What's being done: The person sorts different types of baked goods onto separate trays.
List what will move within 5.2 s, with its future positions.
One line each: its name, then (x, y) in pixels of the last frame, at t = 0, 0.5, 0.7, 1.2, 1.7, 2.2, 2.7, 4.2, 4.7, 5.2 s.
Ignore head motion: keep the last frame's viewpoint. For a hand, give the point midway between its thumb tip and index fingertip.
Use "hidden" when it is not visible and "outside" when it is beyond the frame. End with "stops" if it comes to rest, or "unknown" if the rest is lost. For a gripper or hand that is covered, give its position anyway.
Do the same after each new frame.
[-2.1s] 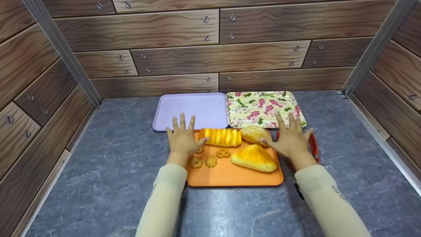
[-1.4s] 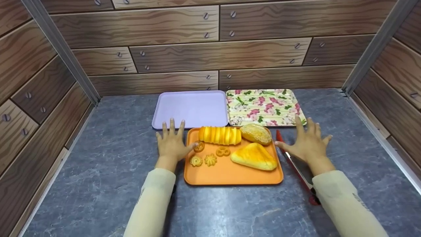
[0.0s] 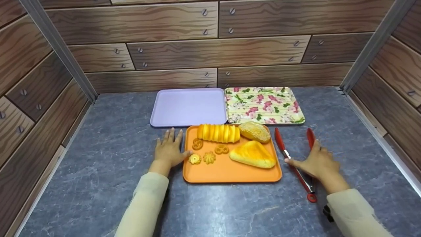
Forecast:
red kitchen tongs: (301, 166) (301, 166) (301, 166) (303, 166) (310, 164) (307, 154) (302, 151) (287, 164) stops
right hand: (306, 152) (306, 155) (306, 155) (306, 156) (310, 155) (310, 146) (304, 149) (288, 165) stops

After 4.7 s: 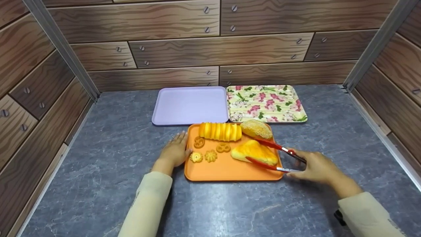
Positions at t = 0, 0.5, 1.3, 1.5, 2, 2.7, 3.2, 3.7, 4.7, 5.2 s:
red kitchen tongs: (289, 162) (288, 162) (283, 142) (287, 135) (291, 116) (296, 111) (298, 112) (300, 116) (300, 111) (293, 115)
triangular golden bread: (255, 153) (253, 155) (252, 130) (255, 120) (268, 101) (282, 97) (288, 100) (291, 104) stops
right hand: (291, 164) (289, 165) (288, 151) (291, 144) (296, 121) (300, 116) (302, 118) (303, 121) (304, 116) (295, 122)

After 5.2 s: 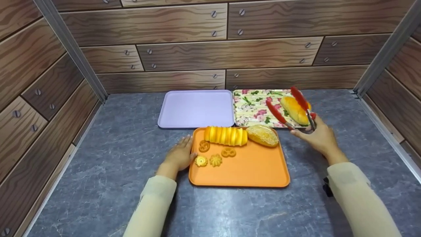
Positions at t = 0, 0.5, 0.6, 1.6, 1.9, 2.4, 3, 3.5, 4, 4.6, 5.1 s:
red kitchen tongs: (301, 120) (296, 130) (296, 132) (288, 146) (288, 147) (288, 147) (290, 144) (291, 136) (294, 130) stops
oval sesame bun: (262, 136) (262, 136) (262, 136) (262, 136) (262, 136) (263, 136) (263, 133) (267, 120) (273, 115) (277, 113) (278, 114)
right hand: (303, 128) (301, 139) (301, 140) (295, 150) (294, 156) (294, 155) (295, 152) (295, 144) (298, 138) (299, 133) (299, 134)

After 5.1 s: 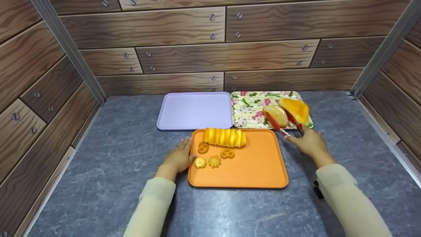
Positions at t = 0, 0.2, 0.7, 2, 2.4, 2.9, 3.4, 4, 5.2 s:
red kitchen tongs: (293, 129) (293, 129) (293, 129) (285, 128) (278, 131) (270, 135) (263, 143) (260, 146) (261, 148)
right hand: (297, 135) (296, 135) (298, 133) (290, 134) (283, 139) (276, 145) (269, 150) (268, 157) (269, 156)

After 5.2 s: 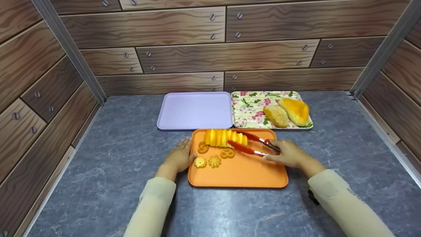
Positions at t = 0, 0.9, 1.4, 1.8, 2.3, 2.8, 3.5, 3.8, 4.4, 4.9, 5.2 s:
red kitchen tongs: (261, 147) (267, 134) (270, 131) (271, 131) (271, 130) (269, 130) (270, 132) (270, 132) (269, 129) (264, 129) (262, 134)
ridged yellow bread loaf: (226, 138) (237, 115) (244, 110) (247, 110) (248, 109) stops
right hand: (269, 155) (273, 144) (276, 136) (275, 136) (274, 134) (274, 135) (274, 137) (274, 137) (276, 134) (273, 133) (268, 142)

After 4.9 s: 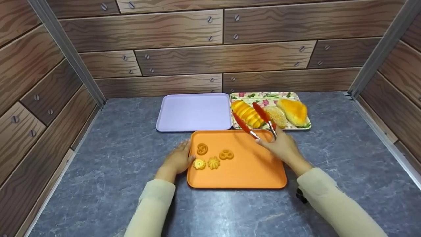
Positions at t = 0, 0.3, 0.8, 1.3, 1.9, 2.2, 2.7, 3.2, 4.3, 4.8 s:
red kitchen tongs: (262, 130) (260, 135) (259, 144) (258, 155) (258, 158) (258, 160) (258, 161) (258, 161) (254, 148) (250, 137)
pretzel-shaped cookie: (226, 155) (226, 155) (226, 155) (226, 155) (226, 155) (226, 155) (226, 155) (226, 155) (224, 139) (222, 126)
right hand: (271, 134) (266, 143) (266, 151) (266, 159) (265, 162) (264, 164) (266, 170) (265, 169) (265, 159) (256, 146)

